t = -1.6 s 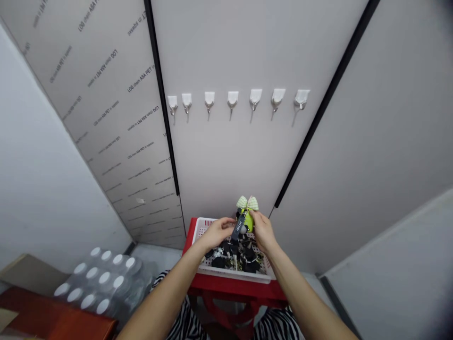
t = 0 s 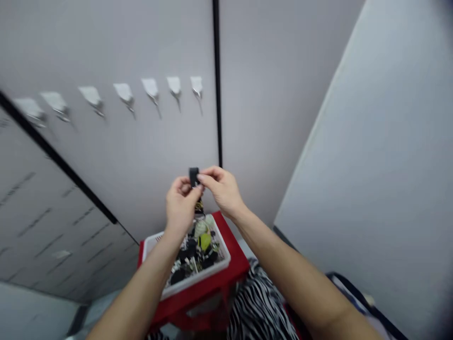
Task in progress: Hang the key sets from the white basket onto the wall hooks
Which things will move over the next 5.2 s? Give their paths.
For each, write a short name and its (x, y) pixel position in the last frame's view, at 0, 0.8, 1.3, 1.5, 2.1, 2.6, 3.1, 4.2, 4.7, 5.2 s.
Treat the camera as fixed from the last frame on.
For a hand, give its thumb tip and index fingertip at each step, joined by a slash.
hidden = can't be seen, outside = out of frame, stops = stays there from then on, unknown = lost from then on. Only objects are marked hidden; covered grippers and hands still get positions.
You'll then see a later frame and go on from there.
black lanyard keychain with green fob and bow: (200, 215) (205, 142) (203, 145) (205, 143) (199, 150) stops
black car fob with leather strap: hidden hidden hidden hidden hidden hidden (191, 235) (184, 221) (179, 205) (183, 142)
left hand: (202, 185)/(196, 180) (195, 100)/(190, 97) (195, 108)/(194, 106) (195, 123)/(194, 121) (180, 246)/(182, 239) (185, 251)/(187, 242) (184, 244)/(189, 241) (181, 226)/(188, 224) (176, 189)/(180, 187) (179, 120)/(182, 120)
right hand: (199, 176)/(199, 177) (207, 88)/(206, 92) (201, 99)/(200, 103) (204, 104)/(204, 107) (200, 230)/(198, 230) (190, 235)/(191, 235) (185, 227)/(185, 227) (178, 219)/(180, 211) (167, 180)/(175, 178) (169, 101)/(178, 105)

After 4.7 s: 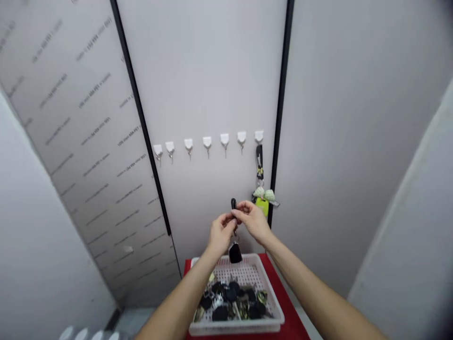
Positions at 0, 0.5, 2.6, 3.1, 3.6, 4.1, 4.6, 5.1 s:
black car fob with leather strap: (235, 234) (245, 179) (240, 176) stops
key bunch with silver carabiner and large ring: hidden hidden hidden hidden hidden (210, 276) (223, 253) (225, 213)
left hand: (236, 219)/(238, 217) (246, 163)/(247, 162) (200, 236)/(203, 224) unknown
right hand: (232, 210)/(237, 209) (242, 150)/(247, 152) (233, 281)/(230, 278) (210, 298)/(207, 281) (198, 289)/(208, 285) (207, 277)/(201, 270) (216, 242)/(217, 234) (221, 194)/(222, 192)

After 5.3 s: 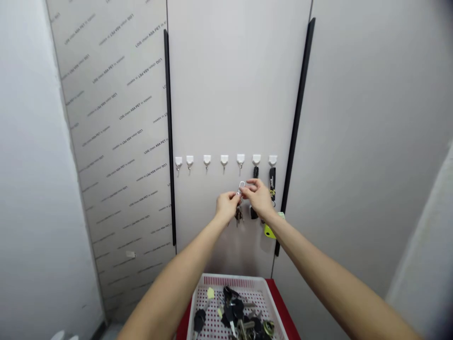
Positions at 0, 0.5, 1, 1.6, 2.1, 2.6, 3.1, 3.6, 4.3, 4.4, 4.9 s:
key bunch with silver carabiner and large ring: (240, 203) (242, 187) stops
black-headed keys with silver clip: hidden hidden hidden hidden hidden (237, 302) (238, 305) (233, 295) (225, 262) (229, 239) (225, 186)
left hand: (240, 195)/(242, 201) (241, 176)/(243, 182) (231, 213)/(231, 208) (225, 311)/(228, 299) (219, 307)/(224, 293) (226, 318)/(232, 297) (231, 315)/(236, 313) (226, 296)/(230, 289) (227, 248)/(229, 240) (226, 238)/(228, 231) (222, 184)/(222, 184)
right hand: (240, 188)/(244, 183) (241, 169)/(242, 168) (242, 206)/(241, 202) (232, 317)/(229, 299) (244, 309)/(238, 306) (244, 298)/(244, 295) (247, 294)/(246, 288) (245, 287)/(245, 282) (227, 251)/(222, 252) (227, 230)/(223, 232) (222, 171)/(221, 177)

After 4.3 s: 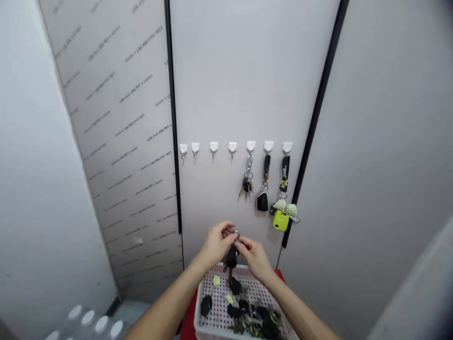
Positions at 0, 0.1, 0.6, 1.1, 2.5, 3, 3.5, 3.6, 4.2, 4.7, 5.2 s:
black-headed keys with silver clip: (232, 253) (236, 230) (233, 176) stops
small black key set on rings: hidden hidden hidden hidden (240, 287) (236, 273) (224, 249) (224, 246) (218, 235) (218, 193) (215, 168)
left hand: (235, 240)/(237, 231) (234, 229)/(235, 223) (230, 173)/(230, 173) (224, 224)/(225, 220) (232, 289)/(239, 279) (233, 271)/(234, 271) (223, 247)/(224, 243) (223, 249)/(224, 244) (218, 220)/(217, 222) (211, 182)/(210, 185) (211, 160)/(210, 160)
right hand: (235, 242)/(229, 243) (235, 221)/(231, 224) (231, 159)/(228, 166) (237, 215)/(234, 212) (245, 284)/(242, 281) (236, 263)/(234, 258) (225, 240)/(224, 243) (225, 238)/(225, 241) (221, 229)/(219, 225) (216, 181)/(215, 184) (215, 157)/(213, 160)

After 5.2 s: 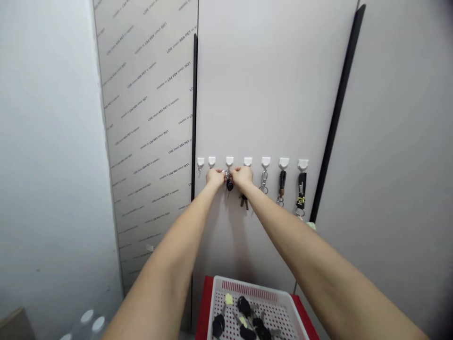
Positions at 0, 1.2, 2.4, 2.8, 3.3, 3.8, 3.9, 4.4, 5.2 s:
bunch of black-headed keys: hidden hidden hidden hidden hidden (247, 337) (248, 331) (247, 295) (219, 244)
black key with yellow tag: (243, 307) (247, 314) (254, 306) (247, 307) (240, 305) (238, 303) (239, 302) (238, 308) (233, 307)
left hand: (227, 174)/(226, 173) (241, 308)/(244, 308) (244, 296)/(246, 295) (240, 289)/(241, 289) (242, 291)/(243, 290) (239, 291)/(240, 290) (239, 292)/(240, 290) (243, 291)/(245, 289) (214, 238)/(217, 241)
right hand: (231, 171)/(229, 174) (249, 316)/(242, 304) (257, 298)/(253, 295) (255, 290)/(250, 289) (247, 301)/(244, 301) (258, 335)/(253, 335) (258, 323)/(255, 328) (249, 286)/(249, 289) (220, 241)/(216, 235)

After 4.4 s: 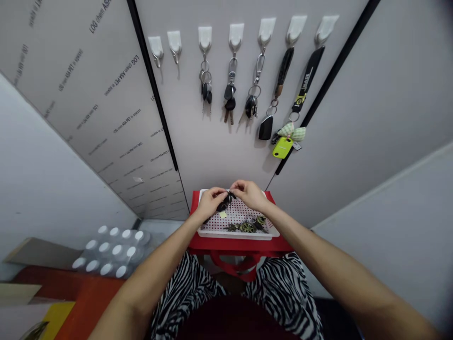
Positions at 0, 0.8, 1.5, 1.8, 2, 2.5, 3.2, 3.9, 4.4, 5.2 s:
bunch of black-headed keys: (230, 196) (201, 163) (172, 81) (178, 75) (179, 80) stops
key bunch with round brass charm: (248, 226) (248, 226) (248, 226) (248, 226) (248, 226) (248, 226) (244, 224) (235, 220) (240, 223) (200, 169)
left hand: (226, 195)/(228, 193) (190, 154)/(196, 158) (155, 62)/(157, 59) (162, 60)/(165, 58) (159, 71)/(165, 68) (203, 190)/(207, 186) (234, 225)/(237, 221) (234, 208)/(239, 208) (236, 226)/(237, 222) (204, 155)/(206, 155)
right hand: (231, 190)/(231, 192) (199, 157)/(195, 153) (168, 57)/(169, 68) (175, 51)/(175, 61) (176, 56)/(175, 63) (224, 195)/(219, 196) (251, 222)/(246, 220) (236, 199)/(234, 197) (250, 220)/(243, 220) (206, 150)/(207, 151)

